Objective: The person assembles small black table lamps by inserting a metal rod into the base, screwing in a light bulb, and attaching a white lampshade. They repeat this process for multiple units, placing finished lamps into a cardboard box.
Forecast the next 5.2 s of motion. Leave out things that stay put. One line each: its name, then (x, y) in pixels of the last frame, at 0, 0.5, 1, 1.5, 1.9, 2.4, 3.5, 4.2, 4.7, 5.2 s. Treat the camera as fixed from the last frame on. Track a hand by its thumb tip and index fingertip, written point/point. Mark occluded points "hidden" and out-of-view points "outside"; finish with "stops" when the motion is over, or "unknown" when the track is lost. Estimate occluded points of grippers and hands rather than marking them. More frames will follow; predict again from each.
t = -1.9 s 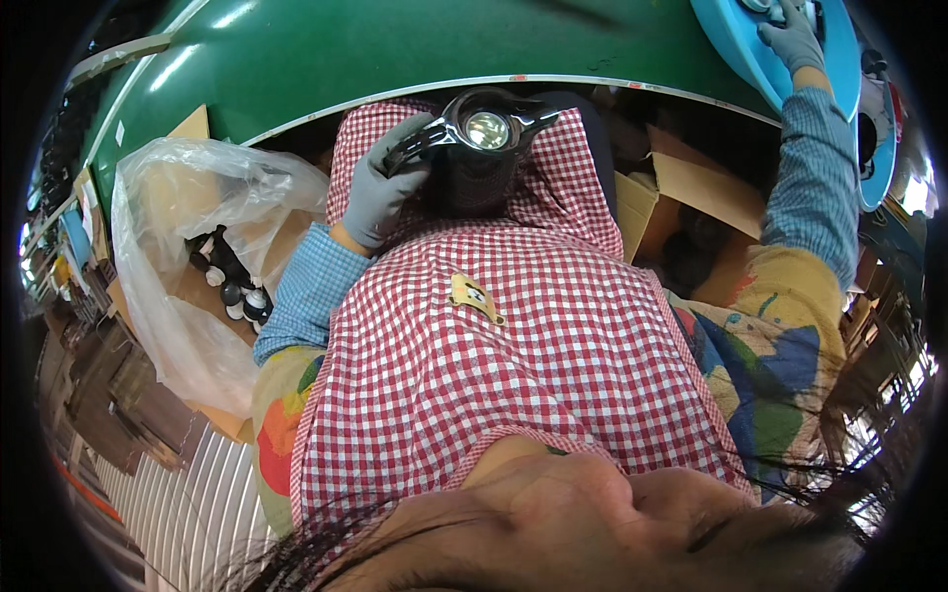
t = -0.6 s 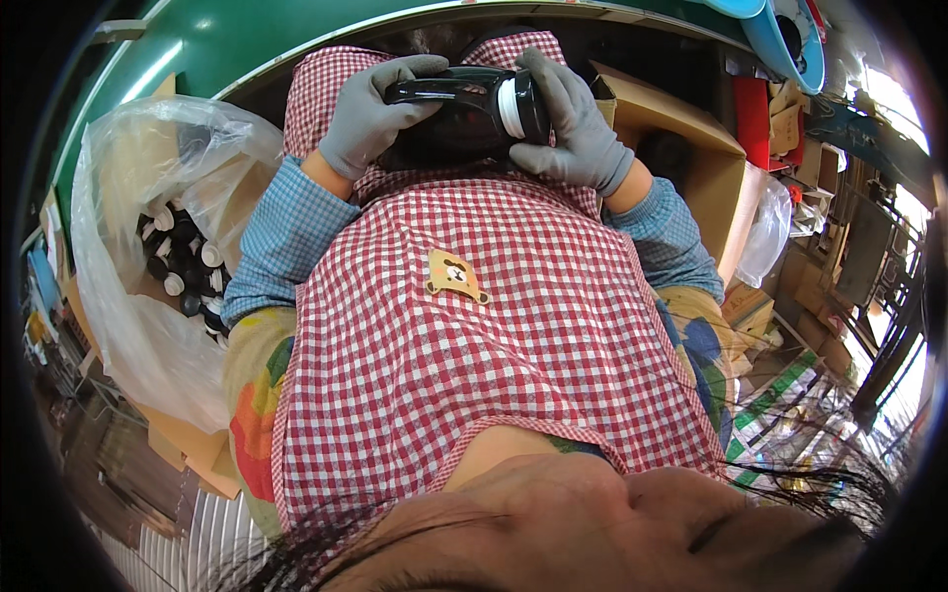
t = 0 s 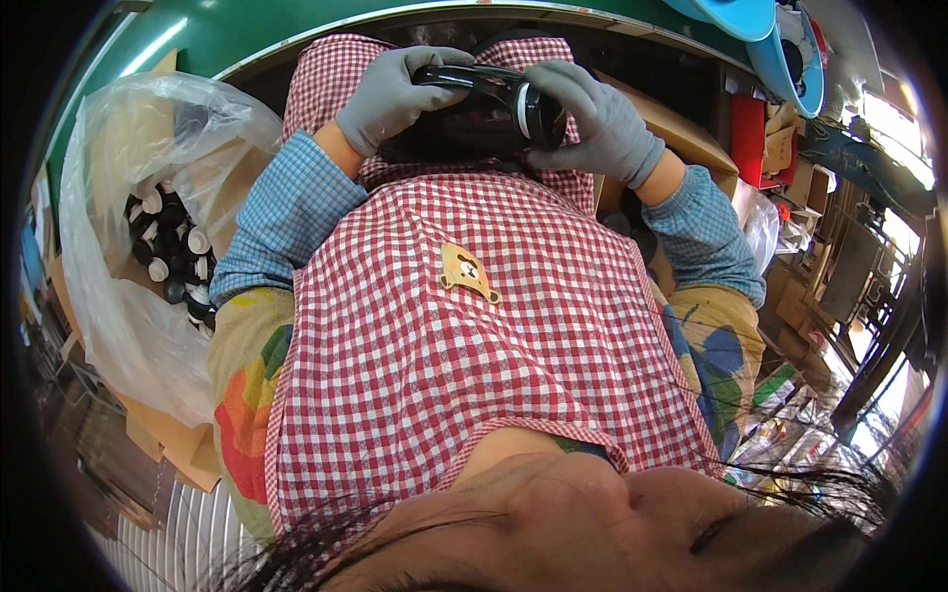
black thermos jug: (462, 115) (479, 113) (479, 108) (488, 108) (466, 89) hidden hidden hidden hidden hidden
black and white stopper lid: (541, 115) (548, 112) (551, 107) (551, 107) (536, 75) hidden hidden hidden hidden hidden
left hand: (454, 95)/(467, 63) (469, 101)/(477, 67) (467, 97)/(476, 62) (473, 98)/(477, 69) (454, 124)/(444, 94) unknown
right hand: (536, 146)/(523, 66) (537, 118)/(568, 85) (560, 108)/(575, 68) (534, 143)/(542, 53) (540, 57)/(538, 34) (555, 62)/(556, 26) unknown

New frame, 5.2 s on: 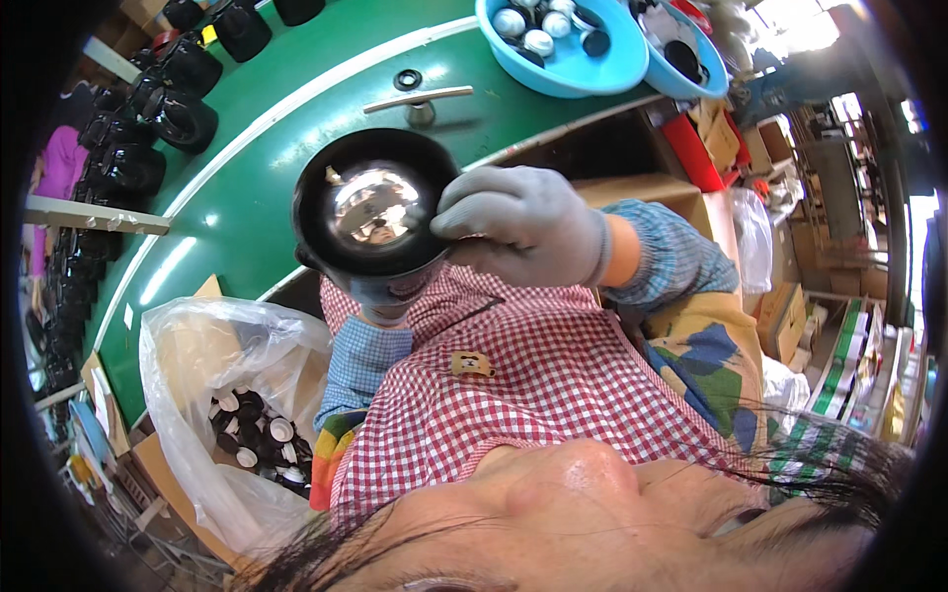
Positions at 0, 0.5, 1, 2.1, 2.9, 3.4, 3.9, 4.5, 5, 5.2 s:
black thermos jug: (376, 215) (310, 301) (290, 274) (406, 295) (438, 282) (429, 257) (438, 265) (447, 266) (442, 266) (422, 260)
round black base cap: hidden hidden (620, 316) (467, 263) (507, 256) (508, 229) (520, 230) (527, 236) (524, 230) (502, 230)
left hand: (314, 250)/(367, 186) (349, 272)/(376, 264) (349, 246)/(372, 253) (364, 270)/(385, 263) (378, 270)/(400, 259) (353, 243)/(368, 226) (374, 279)/(384, 253) (378, 272)/(397, 251) (354, 269)/(378, 256) (335, 247)/(344, 237)
right hand: (457, 260)/(443, 228) (673, 195)/(671, 171) (608, 333)/(630, 298) (489, 313)/(457, 216) (524, 307)/(493, 211) (519, 213)/(478, 201) (522, 258)/(499, 182) (535, 236)/(493, 183) (525, 219)/(490, 183) (490, 202)/(458, 187)

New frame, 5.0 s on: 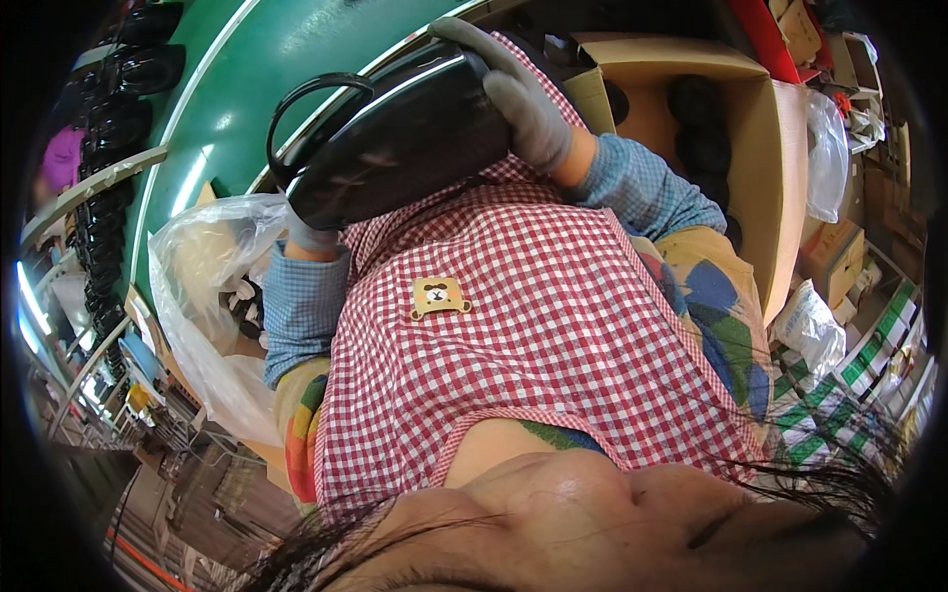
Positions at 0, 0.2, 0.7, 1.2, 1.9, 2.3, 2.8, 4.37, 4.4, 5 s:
black thermos jug: (397, 139) (380, 131) (378, 149) (412, 140) (400, 142) (402, 145) (376, 120) (391, 188) stops
round black base cap: (489, 92) (474, 83) hidden hidden hidden hidden (337, 164) (385, 145) stops
left hand: (312, 155)/(337, 131) (286, 140)/(297, 123) (388, 167)/(367, 102) (429, 182)/(415, 140) (423, 180)/(382, 116) (420, 182)/(372, 113) (360, 177)/(303, 124) (329, 126)/(321, 90) (336, 134)/(330, 100) (355, 150)/(355, 115)
right hand: (485, 81)/(441, 34) (451, 53)/(415, 37) (421, 117)/(381, 85) (452, 171)/(429, 138) (453, 164)/(402, 74) (457, 169)/(400, 123) (459, 101)/(445, 69) (427, 66)/(387, 59) (429, 72)/(390, 65) (436, 75)/(386, 75)

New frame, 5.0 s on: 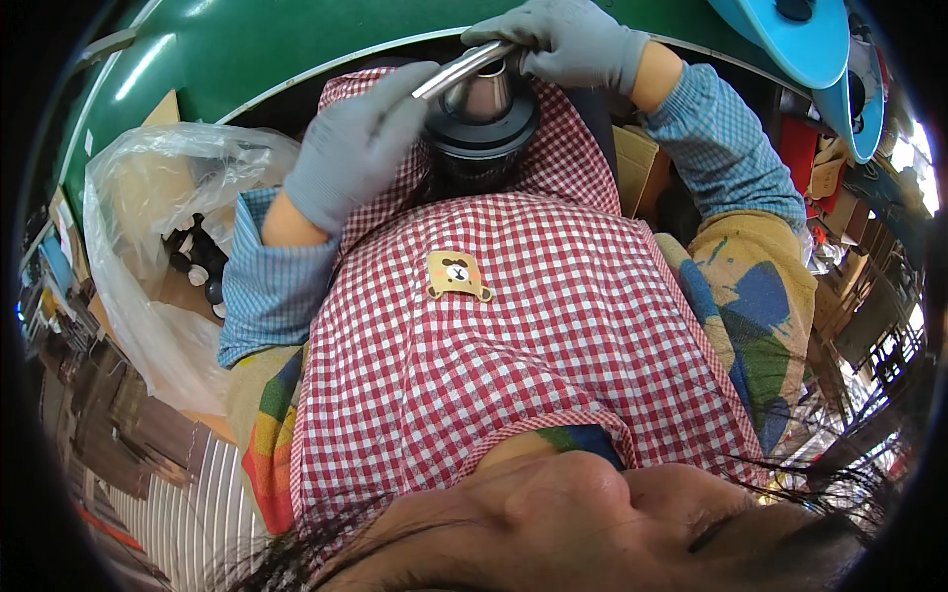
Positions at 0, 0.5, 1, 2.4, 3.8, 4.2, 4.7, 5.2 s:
black thermos jug: (478, 166) (478, 166) (478, 166) (478, 166) (447, 143) (487, 125) (463, 159) (468, 146)
round black base cap: (480, 121) (480, 121) (480, 121) (480, 121) (409, 78) hidden hidden hidden
metal T-handle wrench: (474, 68) (475, 91) (478, 102) (454, 77) hidden hidden hidden hidden
left hand: (424, 106)/(435, 66) (458, 73)/(437, 74) (462, 141)/(463, 95) (570, 183)/(572, 163) (396, 169)/(402, 172) (414, 173)/(409, 118) (399, 184)/(396, 136) (400, 164)/(408, 114)
right hand: (522, 64)/(469, 37) (508, 123)/(472, 67) (508, 112)/(449, 67) (435, 18)/(392, 20) (537, 24)/outside (553, 113)/(528, 52) (532, 144)/(507, 94) (517, 114)/(484, 79)

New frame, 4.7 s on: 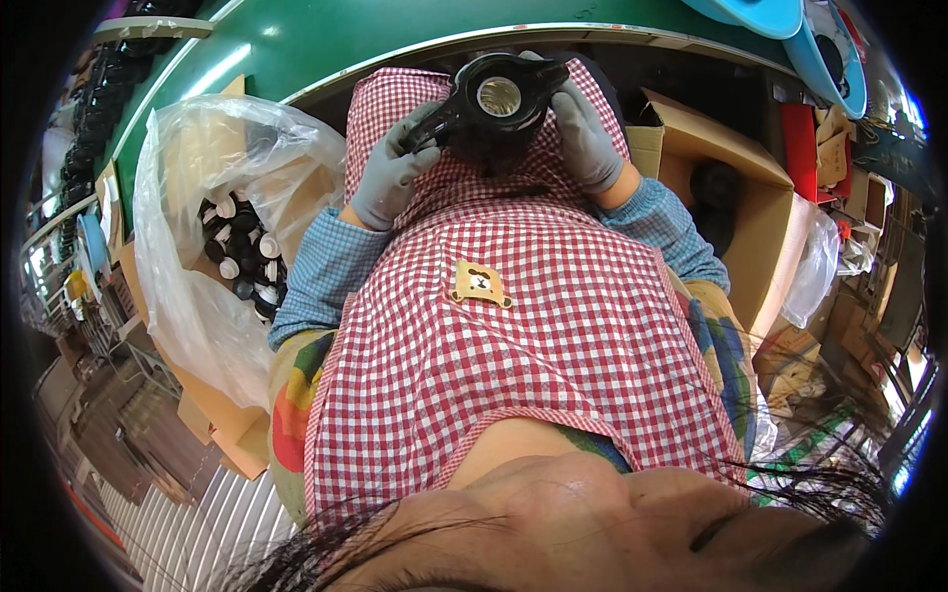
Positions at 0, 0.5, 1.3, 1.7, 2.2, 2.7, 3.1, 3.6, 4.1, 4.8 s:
black thermos jug: (495, 114) (499, 110) (491, 99) (478, 93) (474, 83) (468, 106) (465, 130) stops
round black base cap: hidden hidden hidden hidden hidden (465, 61) (418, 82) stops
metal T-handle wrench: hidden hidden hidden hidden hidden hidden outside (474, 32) (474, 53) (467, 48)
left hand: (437, 151)/(435, 113) (439, 136)/(446, 97) (423, 132)/(432, 96) (408, 115)/(418, 95) (412, 96)/(442, 105) (453, 143)/(437, 128) (365, 12)/outside (423, 48)/(428, 26) (431, 82)/(432, 66) (503, 155)/(469, 141)
right hand: (553, 95)/(529, 62) (540, 84)/(510, 58) (537, 80)/(523, 64) (521, 69)/(514, 60) (521, 81)/(510, 62) outside outside (520, 31)/(475, 18) (511, 44)/(467, 24) (465, 53)/(465, 47)

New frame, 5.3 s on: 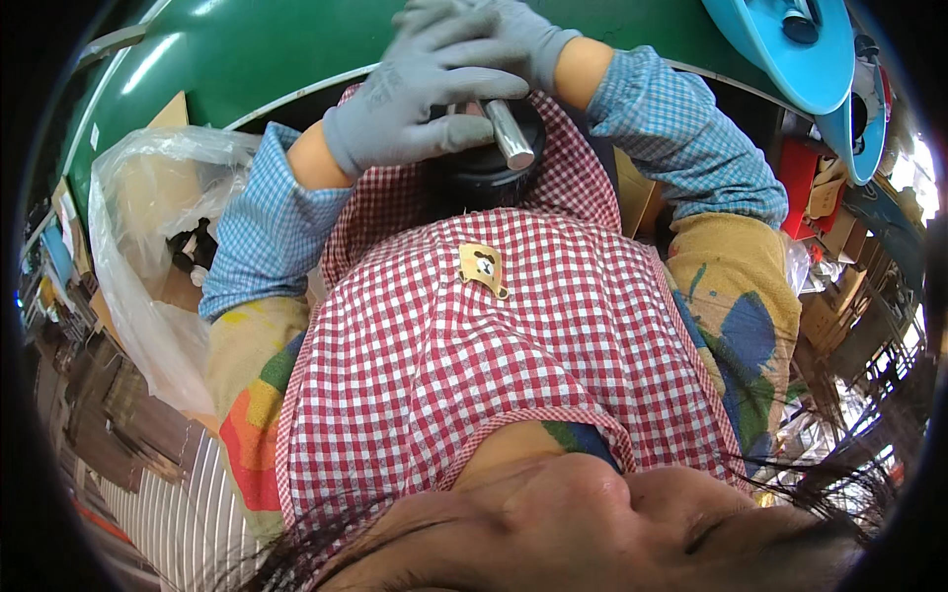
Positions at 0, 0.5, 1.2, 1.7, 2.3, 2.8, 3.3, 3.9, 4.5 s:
black thermos jug: (483, 181) (483, 181) (483, 181) (483, 181) (483, 181) (470, 169) (458, 160) (481, 161) (475, 160)
round black base cap: (486, 151) (486, 151) (486, 151) (486, 151) (486, 151) (486, 151) (455, 95) hidden hidden
metal T-handle wrench: (496, 114) (469, 76) (483, 87) (507, 102) (502, 76) (541, 40) outside hidden hidden
left hand: (484, 126)/(519, 86) (418, 45)/(452, 25) (486, 54)/(485, 59) (485, 73)/(477, 69) (499, 155)/(532, 109) (568, 165)/(579, 91) (449, 160)/(441, 98) (422, 148)/(421, 114) (430, 169)/(425, 151)
right hand: (432, 71)/(407, 29) (477, 131)/(474, 100) (486, 137)/(479, 108) (564, 156)/(529, 79) (514, 42)/(491, 16) outside outside (513, 156)/(520, 63) (498, 133)/(470, 85)

